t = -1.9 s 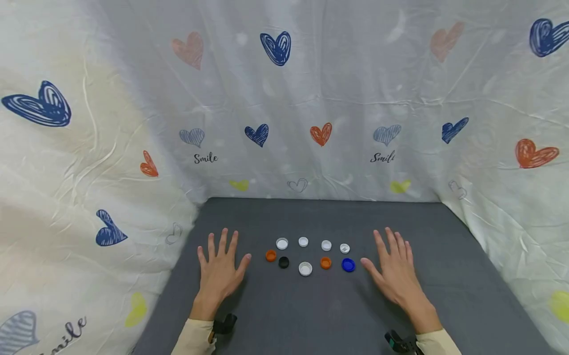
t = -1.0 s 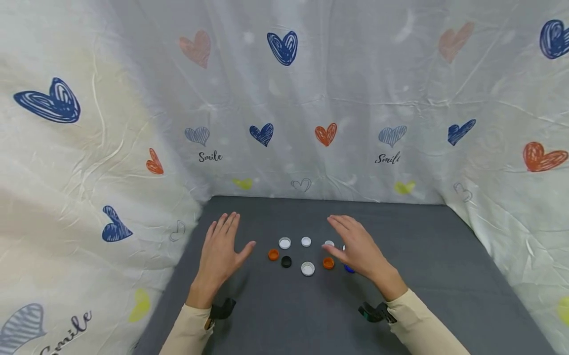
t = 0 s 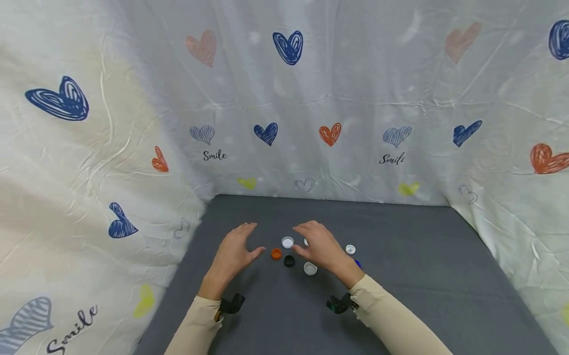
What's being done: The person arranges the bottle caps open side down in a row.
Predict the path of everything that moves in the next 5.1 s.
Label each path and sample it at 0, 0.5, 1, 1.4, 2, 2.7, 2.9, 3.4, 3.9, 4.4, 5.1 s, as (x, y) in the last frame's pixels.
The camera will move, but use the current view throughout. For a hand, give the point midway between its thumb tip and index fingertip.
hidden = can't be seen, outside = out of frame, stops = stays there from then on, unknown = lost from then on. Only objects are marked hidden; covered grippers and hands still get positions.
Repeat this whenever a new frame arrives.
orange bottle cap: (276, 253) (276, 253) (276, 253) (276, 253) (276, 253) (278, 249) (281, 247) (286, 248) (289, 253) stops
left hand: (258, 238) (264, 244) (268, 247) (271, 250) (273, 254) (274, 250) (276, 249) (283, 251) (286, 256) stops
right hand: (290, 239) (284, 245) (281, 251) (279, 255) (279, 257) (278, 251) (281, 250) (287, 251) (290, 256) stops

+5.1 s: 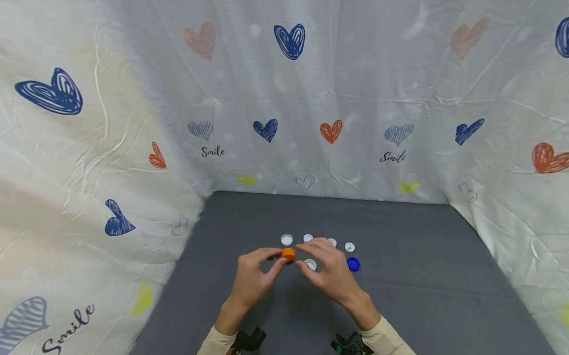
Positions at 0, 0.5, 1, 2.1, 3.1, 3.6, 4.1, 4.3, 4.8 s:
orange bottle cap: (288, 254) (291, 262) (287, 269) (274, 297) stops
left hand: (284, 258) (287, 265) (282, 272) (271, 298) (267, 292) (271, 264) (276, 254) (278, 253) (283, 255)
right hand: (293, 257) (291, 264) (286, 272) (274, 299) (277, 300) (289, 265) (293, 253) stops

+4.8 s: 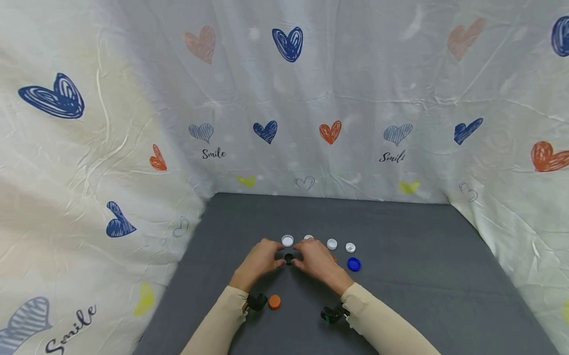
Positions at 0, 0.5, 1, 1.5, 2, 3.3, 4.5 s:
black bottle cap: (289, 258) (289, 258) (289, 258) (291, 254) (298, 250) (312, 257) (312, 259)
left hand: (283, 255) (283, 259) (283, 262) (287, 254) (295, 251) (307, 258) (306, 259)
right hand: (291, 254) (292, 260) (291, 262) (291, 255) (296, 252) (310, 258) (312, 261)

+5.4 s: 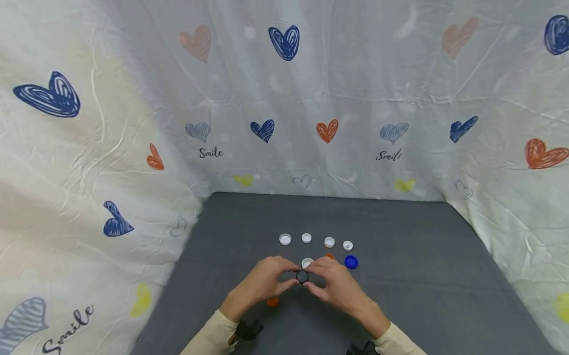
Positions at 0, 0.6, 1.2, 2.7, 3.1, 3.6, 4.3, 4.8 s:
black bottle cap: (302, 276) (296, 300) (295, 309) stops
left hand: (298, 278) (292, 303) (290, 310) (299, 261) (301, 261) (300, 267) (302, 266) (305, 258)
right hand: (302, 280) (295, 304) (294, 310) (312, 259) (311, 260) (310, 265) (309, 264) (311, 258)

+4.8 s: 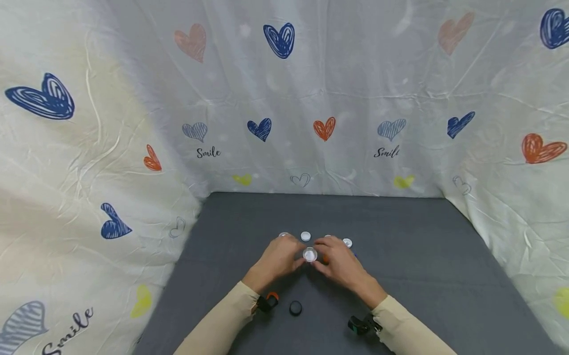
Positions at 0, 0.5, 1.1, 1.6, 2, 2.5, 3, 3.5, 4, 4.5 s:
large white bottle cap: (309, 254) (311, 254) (312, 250) (309, 248) (308, 252) (311, 253) (316, 263) (323, 292) (322, 308) (321, 310)
left hand: (304, 256) (305, 255) (305, 252) (303, 251) (305, 255) (304, 252) (311, 264) (318, 294) (314, 311) (313, 313)
right hand: (310, 256) (311, 256) (311, 254) (313, 253) (312, 254) (312, 256) (316, 265) (323, 296) (322, 311) (320, 312)

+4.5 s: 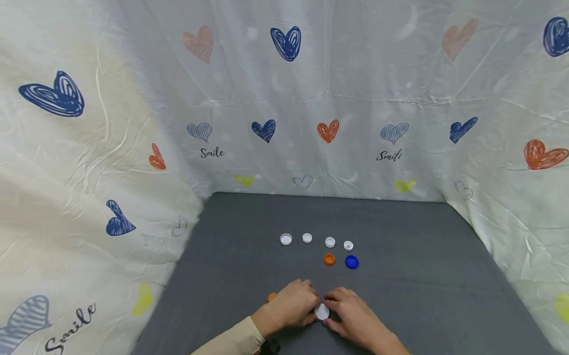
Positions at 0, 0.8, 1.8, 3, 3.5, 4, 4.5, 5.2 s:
left hand: (314, 314) (315, 266) (323, 260) (324, 259) (324, 253) (320, 253) stops
right hand: (321, 313) (338, 269) (334, 258) (330, 259) (327, 254) stops

